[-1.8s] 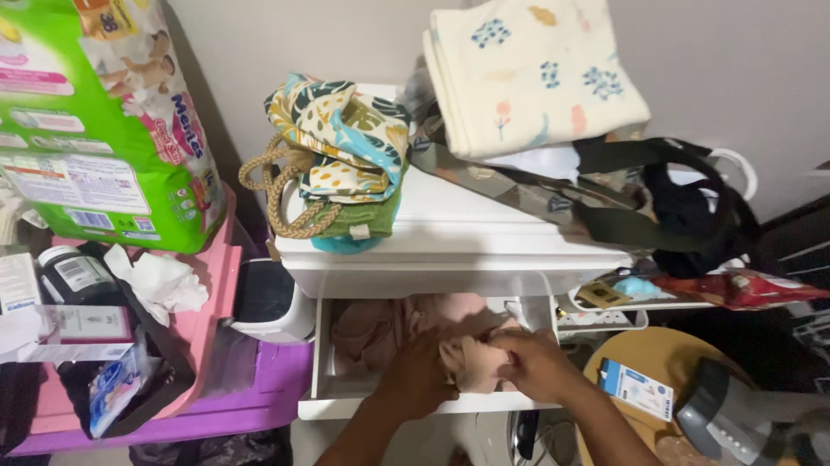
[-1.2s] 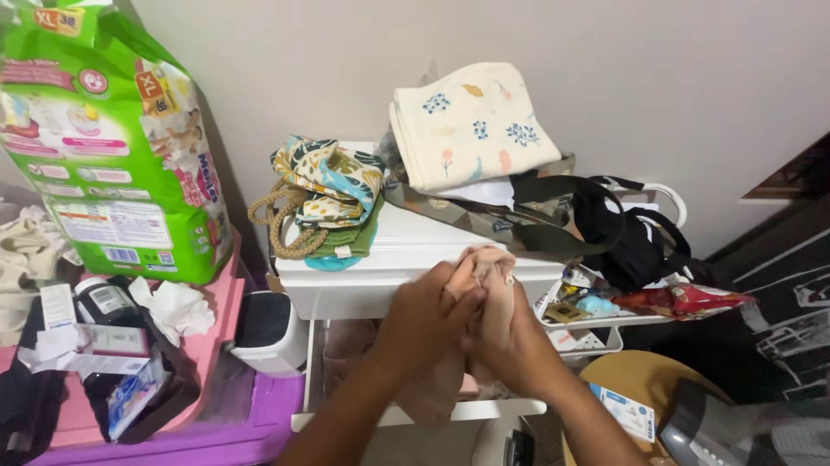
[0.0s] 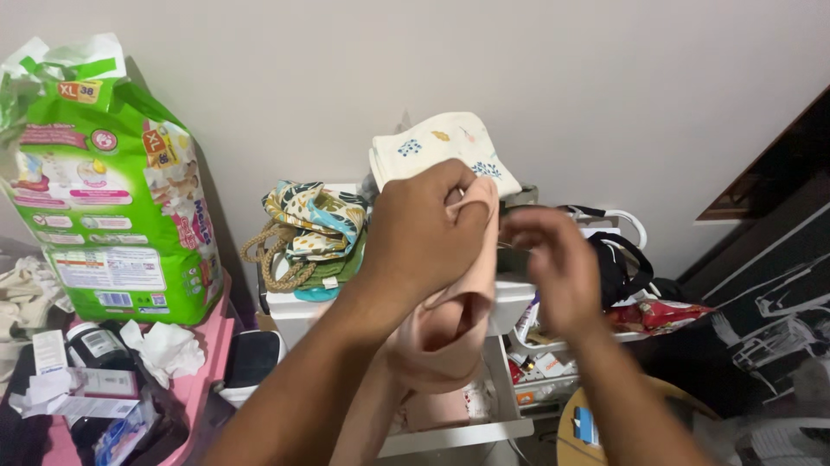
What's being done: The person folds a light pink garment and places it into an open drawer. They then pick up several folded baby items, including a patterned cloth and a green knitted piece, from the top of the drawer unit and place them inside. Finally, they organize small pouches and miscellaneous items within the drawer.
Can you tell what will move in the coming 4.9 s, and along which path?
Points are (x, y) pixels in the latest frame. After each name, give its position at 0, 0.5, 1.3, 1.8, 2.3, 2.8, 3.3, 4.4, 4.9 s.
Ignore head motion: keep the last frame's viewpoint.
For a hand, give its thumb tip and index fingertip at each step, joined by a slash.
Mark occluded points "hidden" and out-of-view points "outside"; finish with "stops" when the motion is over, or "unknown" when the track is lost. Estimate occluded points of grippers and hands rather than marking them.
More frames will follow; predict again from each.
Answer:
light pink zippered garment: (447, 324) (436, 298) (457, 303) (487, 294) (424, 277) (418, 258) (414, 214) (434, 230) (427, 232)
left hand: (483, 187)/(474, 191) (425, 224)/(433, 206) (401, 256)/(384, 205) (395, 296)/(411, 281) (310, 164)/(318, 155) (308, 147)/(305, 164) (293, 42)/(295, 34) (393, 105)/(401, 109) (405, 159)/(378, 171)
right hand: (531, 251)/(516, 216) (549, 222)/(543, 204) (505, 192)/(513, 203) (596, 142)/(590, 142) (580, 201)/(576, 201) (566, 102)/(555, 118) outside/(567, 2) (464, 105)/(458, 97) (462, 146)/(482, 138)

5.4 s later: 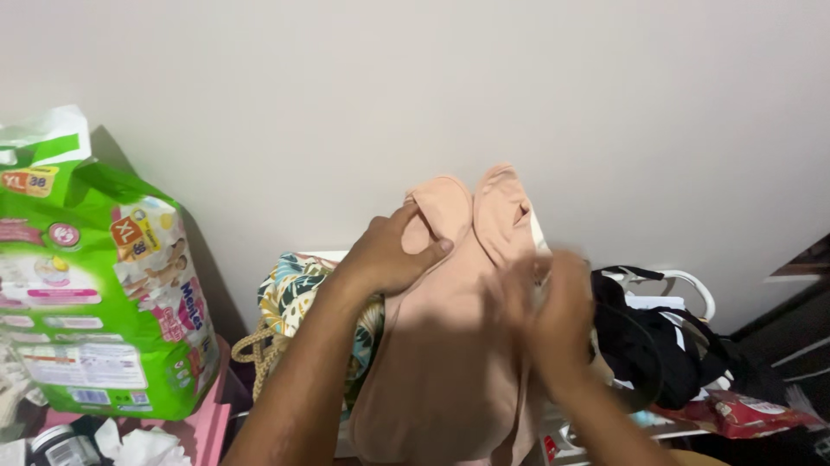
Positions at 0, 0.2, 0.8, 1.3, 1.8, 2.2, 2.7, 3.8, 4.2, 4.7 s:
light pink zippered garment: (451, 330) (454, 331) (453, 341) (460, 345) (482, 338) (486, 341) (485, 352) (456, 329) (462, 345) (467, 364)
left hand: (447, 247)/(414, 202) (444, 249)/(421, 208) (452, 254)/(428, 230) (445, 229)/(432, 225) (485, 209)/(475, 205) (498, 234)/(495, 197) (506, 274)/(530, 269) (432, 402)/(431, 394) outside outside
right hand: (498, 275)/(536, 251) (475, 349)/(501, 331) (466, 437)/(481, 425) (462, 463)/(470, 452) outside outside (527, 450)/(537, 458) (476, 451)/(496, 438) outside/(474, 453) outside

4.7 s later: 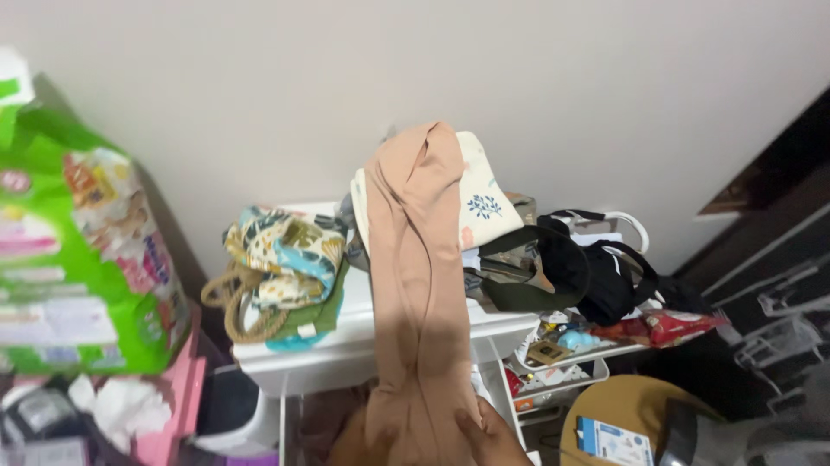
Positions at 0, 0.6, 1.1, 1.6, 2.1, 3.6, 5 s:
light pink zippered garment: (420, 298) (434, 336) (423, 334) (429, 265) (415, 214) (408, 201) (403, 292)
left hand: (382, 417)/(382, 411) (381, 417)/(386, 377) (387, 405)/(409, 352) (391, 343)/(403, 314) (354, 133)/(346, 129) (395, 185)/(360, 156) (320, 281)/(385, 260)
right hand: (456, 417)/(455, 390) (504, 399)/(485, 364) (521, 451)/(475, 348) (517, 291)/(493, 275) (439, 115)/(428, 112) (432, 168)/(415, 161) (485, 260)/(480, 246)

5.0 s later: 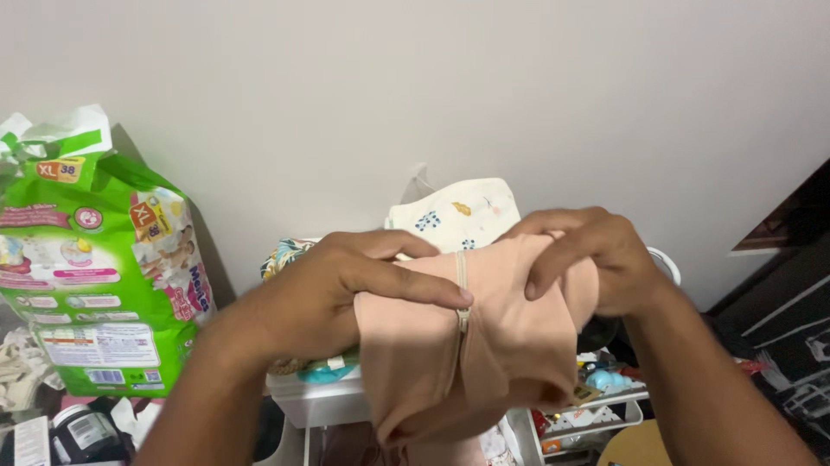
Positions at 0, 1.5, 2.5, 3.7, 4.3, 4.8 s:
light pink zippered garment: (467, 330) (501, 314) (387, 456) (373, 445) (371, 446) (368, 452)
folded pink cloth: (458, 450) (458, 450) (458, 450) (452, 421) (471, 404) (463, 409)
left hand: (396, 319)/(456, 302) (552, 348)/(459, 267) (358, 448)/(346, 442) outside/(403, 448) outside/(404, 447) outside/(408, 450)
right hand: (537, 301)/(533, 289) (506, 341)/(487, 271) (397, 435)/(392, 432) (468, 398)/(463, 396) (472, 396)/(464, 403) (470, 457)/(451, 410)

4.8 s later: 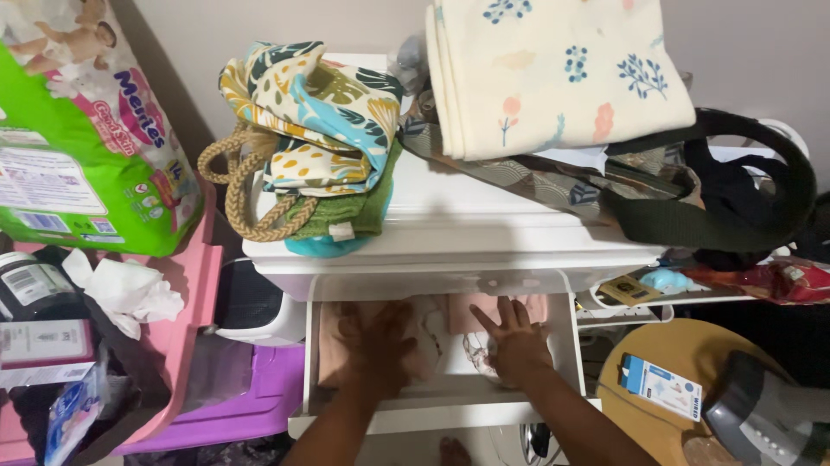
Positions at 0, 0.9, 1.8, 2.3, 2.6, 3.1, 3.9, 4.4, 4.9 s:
folded cream floral cloth: (558, 67) (539, 54) (574, 303) (478, 368) (494, 336) (484, 330) (557, 338) stops
tropical leaf-print bag with rope handles: (315, 123) (315, 123) (315, 123) (315, 123) (315, 123) (315, 123) (312, 102) outside (627, 333)
folded pink cloth: (493, 312) (657, 412) (657, 412) (657, 412) hidden hidden hidden hidden hidden
left hand: (413, 380)/(415, 342) (513, 78)/(428, 56) (585, 354)/(540, 219) (455, 370)/(430, 326) (473, 320)/(454, 286) (475, 345)/(467, 297) (303, 144)/(308, 68) (205, 173)/(145, 71) outside/(335, 428)
right hand: (487, 359)/(472, 306) (675, 89)/(645, 93) (754, 320)/(693, 247) (518, 367)/(520, 334) (530, 303)/(535, 286) (494, 334)/(494, 295) (351, 68)/(360, 119) outside (656, 436)/(616, 328)

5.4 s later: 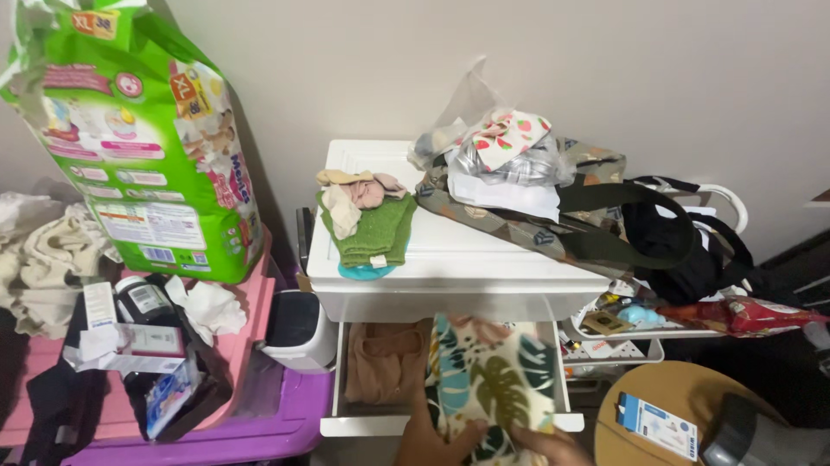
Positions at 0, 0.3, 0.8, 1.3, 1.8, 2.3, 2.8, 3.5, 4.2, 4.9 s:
tropical leaf-print bag with rope handles: (490, 386) (455, 381) (453, 355) (440, 353) (442, 342) (472, 354) stops
gray patterned bag with dark straps: (558, 210) (558, 210) (558, 210) (558, 210) (558, 210) (546, 225) (549, 217) (547, 216) (574, 206) (769, 146)
clear plastic bundle with strawberry-print cloth: (506, 153) (506, 153) (506, 153) (506, 153) (506, 153) (513, 155) (507, 155) (502, 144) (492, 140) (466, 175)
left hand: (478, 417)/(436, 357) (439, 373)/(410, 347) (445, 348)/(409, 314) (454, 362)/(448, 327) (479, 388)/(470, 345) (520, 228)/(538, 144) (495, 209)/(518, 157) (485, 200)/(484, 133) (487, 186)/(487, 132) (466, 235)/(477, 174)
right hand: (523, 432)/(514, 416) (476, 387)/(470, 379) (460, 342)/(463, 324) (455, 345)/(470, 320) (477, 349)/(466, 328) (562, 172)/(568, 155) (539, 205)/(555, 171) (563, 195)/(567, 178) (628, 184)/(618, 178) outside

